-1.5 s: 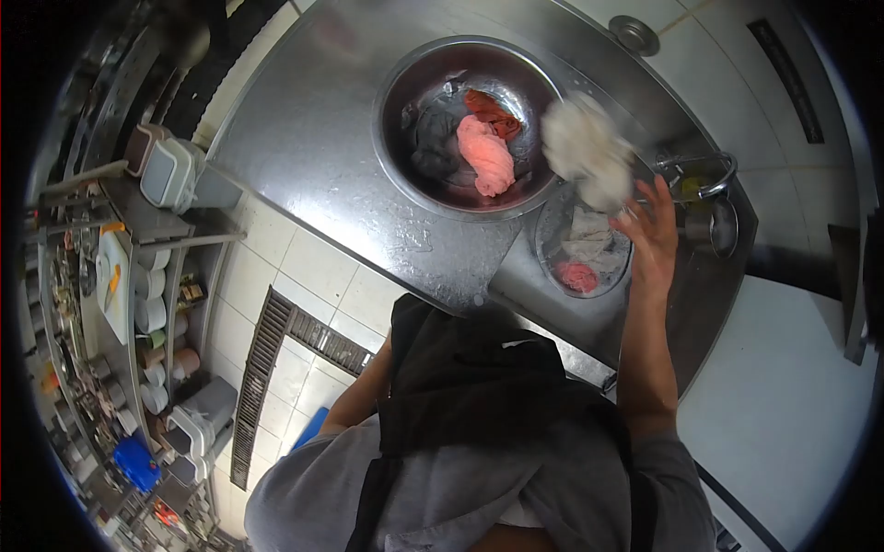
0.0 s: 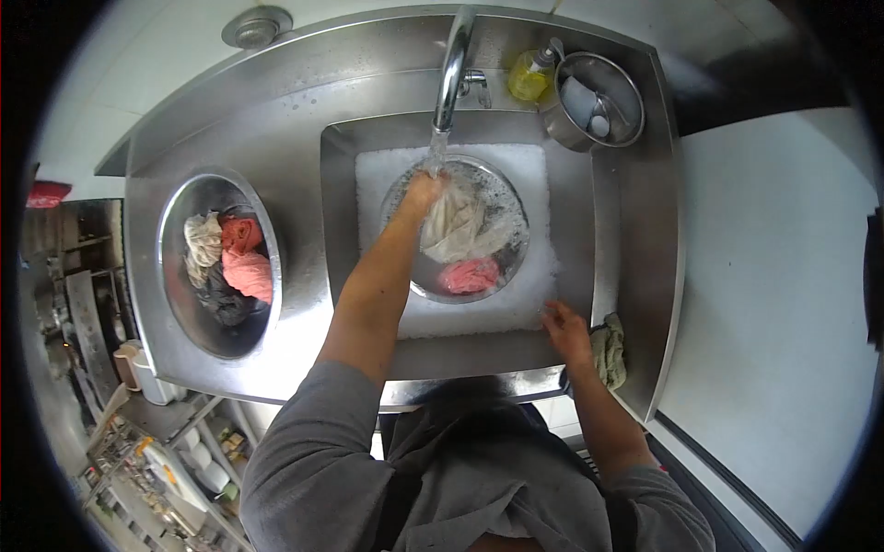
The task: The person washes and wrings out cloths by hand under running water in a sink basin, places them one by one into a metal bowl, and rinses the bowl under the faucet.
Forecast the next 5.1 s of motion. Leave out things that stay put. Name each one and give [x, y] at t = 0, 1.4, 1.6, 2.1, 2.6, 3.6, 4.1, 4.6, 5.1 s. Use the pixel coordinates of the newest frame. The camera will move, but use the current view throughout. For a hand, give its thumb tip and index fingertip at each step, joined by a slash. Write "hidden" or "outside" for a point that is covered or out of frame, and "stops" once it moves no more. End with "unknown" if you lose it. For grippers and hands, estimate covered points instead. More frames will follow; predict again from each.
off-white cloth: [459, 225] [445, 173] [445, 162] [365, 167] [391, 225] [422, 219] [331, 213] [212, 308] [221, 308]
small pink cloth: [470, 276] [470, 276] [470, 276] [470, 276] [470, 276] [470, 276] [470, 276] [469, 270] [458, 261]
left hand: [445, 175]/[440, 173] [351, 132]/[345, 124] [360, 130]/[350, 117] [277, 194]/[299, 167] [354, 185]/[379, 171] [396, 255]/[385, 228] [293, 268]/[265, 250] [221, 349]/[187, 332] [292, 344]/[280, 328]
right hand: [543, 310]/[546, 295] [522, 141]/[523, 125] [531, 132]/[537, 114] [405, 172]/[415, 144] [407, 274]/[412, 233] [400, 223]/[396, 214] [385, 277]/[393, 233] [459, 283]/[466, 267] [450, 234]/[452, 229]

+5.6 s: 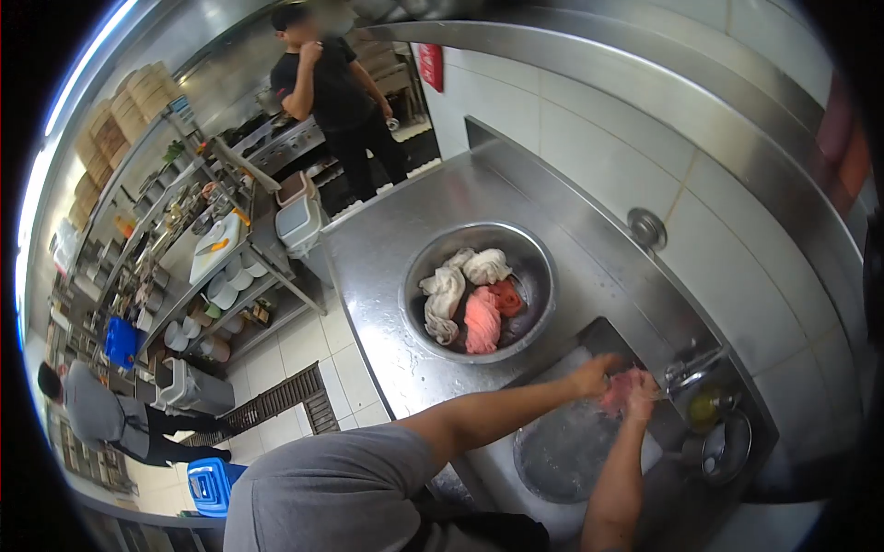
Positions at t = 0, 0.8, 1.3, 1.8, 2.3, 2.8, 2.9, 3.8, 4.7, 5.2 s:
small pink cloth: [622, 391] [677, 434] [622, 408] [651, 427] [624, 426] [630, 432] [623, 428] [619, 418] [604, 427] [560, 440]
left hand: [610, 385]/[619, 362] [664, 392]/[664, 393] [623, 406]/[635, 393] [647, 414]/[650, 412] [630, 427]/[629, 414] [622, 406]/[623, 397] [618, 407]/[618, 400] [635, 394]/[640, 392] [597, 424]/[625, 396] [563, 449]/[563, 445]
right hand: [638, 368]/[636, 371] [721, 453]/[718, 452] [655, 381]/[652, 385] [681, 405]/[678, 415] [670, 401]/[670, 408] [694, 439]/[689, 448] [672, 443]/[672, 453] [598, 437]/[631, 422] [604, 413]/[615, 399] [577, 458]/[588, 443]

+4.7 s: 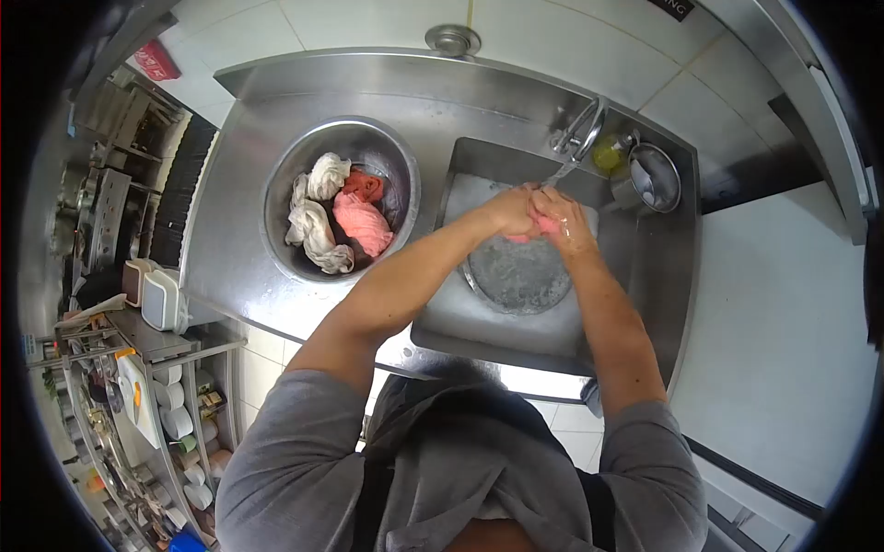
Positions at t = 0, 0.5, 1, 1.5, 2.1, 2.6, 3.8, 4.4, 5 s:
small pink cloth: [539, 225] [511, 262] [538, 248] [473, 217] [338, 223] stops
wide shiny steel bowl: [519, 258] [519, 258] [519, 258] [519, 258] [519, 258] [519, 258] [510, 204] [563, 245] [553, 254]
left hand: [534, 227]/[537, 188] [522, 268]/[519, 264] [534, 250]/[535, 236] [475, 225]/[467, 207] [321, 363]/[305, 350] [350, 440]/[342, 433] [311, 395]/[309, 388] [302, 376]/[301, 368] [293, 260]/[294, 258]
right hand: [532, 214]/[532, 196] [541, 266]/[540, 247] [540, 243]/[541, 236] [536, 208]/[536, 202] [560, 279]/[573, 281] [560, 274]/[569, 281] [554, 194]/[548, 190] [622, 278]/[628, 279] [608, 296]/[613, 293]

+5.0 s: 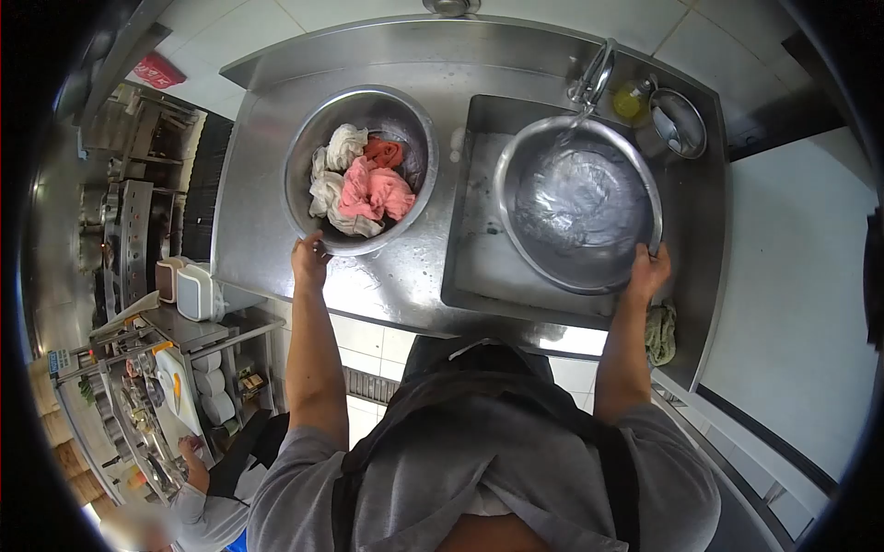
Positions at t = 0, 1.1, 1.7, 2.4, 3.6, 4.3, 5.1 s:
deep steel bowl: [359, 170] [540, 185] [553, 202] [541, 192] [545, 199] stops
wide shiny steel bowl: [579, 204] [716, 288] [682, 300] [654, 308] [628, 321] [638, 310] [637, 309]
left hand: [316, 231]/[317, 229] [493, 215]/[488, 214] [502, 220]/[498, 223] [494, 227]/[488, 224] [502, 243]/[498, 238] [504, 244]/[499, 238] [496, 236]/[492, 235]
right hand: [638, 246]/[643, 243] [752, 376]/[765, 373] [747, 372]/[755, 367] [738, 382]/[739, 375] [725, 379]/[725, 372] [729, 359]/[729, 355] [726, 350]/[726, 350]

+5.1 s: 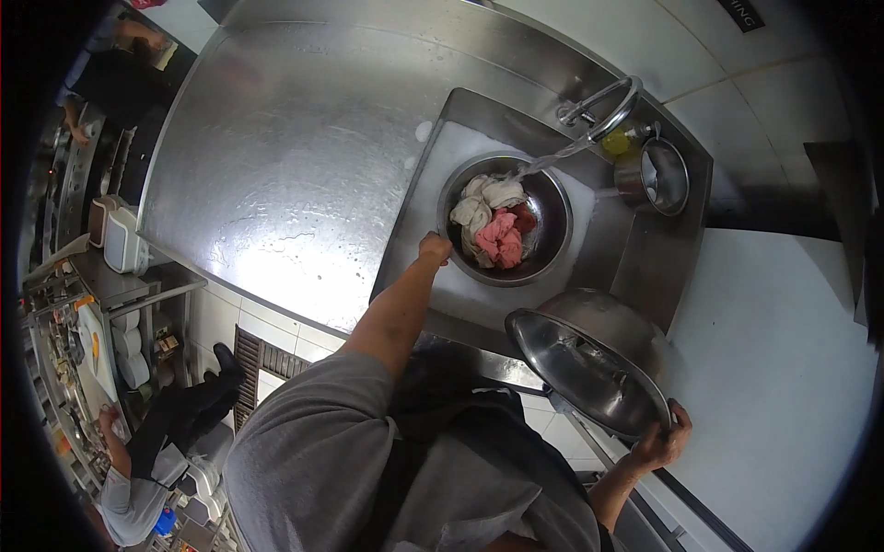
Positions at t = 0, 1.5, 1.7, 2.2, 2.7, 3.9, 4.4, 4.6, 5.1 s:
wide shiny steel bowl: [591, 364] [605, 279] [543, 224] [450, 172] [476, 281] [536, 239] [493, 239] [441, 177] [322, 176]
left hand: [446, 241]/[440, 238] [459, 233]/[458, 229] [449, 216]/[452, 217] [347, 212]/[352, 200] [359, 287]/[347, 291] [241, 299]/[240, 289] [248, 363]/[250, 363] [256, 340]/[256, 334] [259, 364]/[262, 366]
right hand: [665, 411]/[666, 412] [639, 355]/[646, 349] [587, 299]/[594, 290] [498, 264]/[505, 258] [561, 335]/[571, 309] [581, 287]/[604, 276] [567, 300]/[591, 287] [525, 261]/[544, 245] [382, 220]/[397, 205]

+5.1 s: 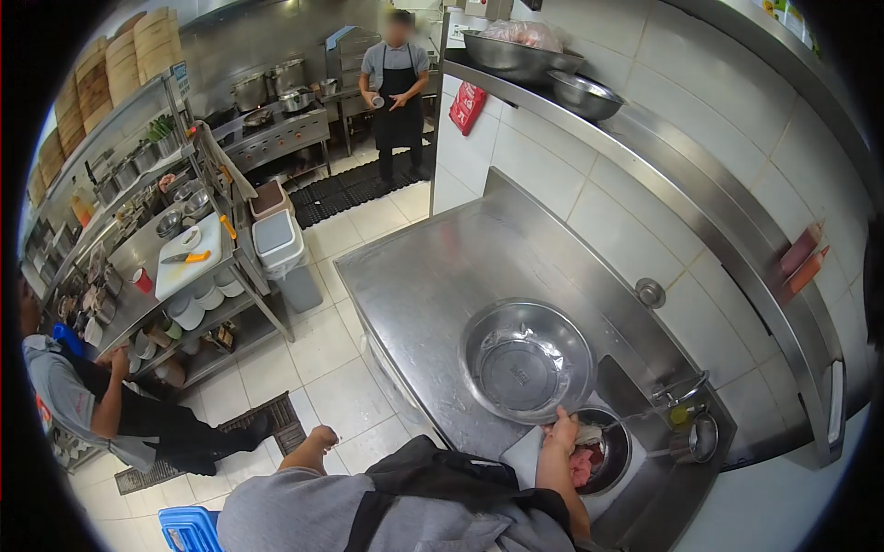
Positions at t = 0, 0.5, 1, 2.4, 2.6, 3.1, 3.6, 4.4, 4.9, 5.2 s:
cream cloth: [585, 434] [585, 434] [585, 434] [585, 434] [585, 434] [588, 427] [613, 429] [671, 439] [639, 424] [628, 418]
left hand: [335, 437]/[333, 440] [418, 362]/[432, 351] outside [337, 532]/[333, 530] outside [393, 534]/[390, 529] [572, 451]/[570, 450] [651, 418]/[649, 411] [650, 406]/[638, 403] [651, 406]/[644, 402]
right hand: [556, 404]/[563, 401] [547, 460]/[541, 462] [560, 489]/[556, 490] [641, 383]/[633, 394] [612, 412]/[612, 414] [598, 422]/[601, 422] [625, 415]/[627, 415] [720, 429]/[726, 427] [645, 455]/[648, 451] [634, 408]/[645, 397]

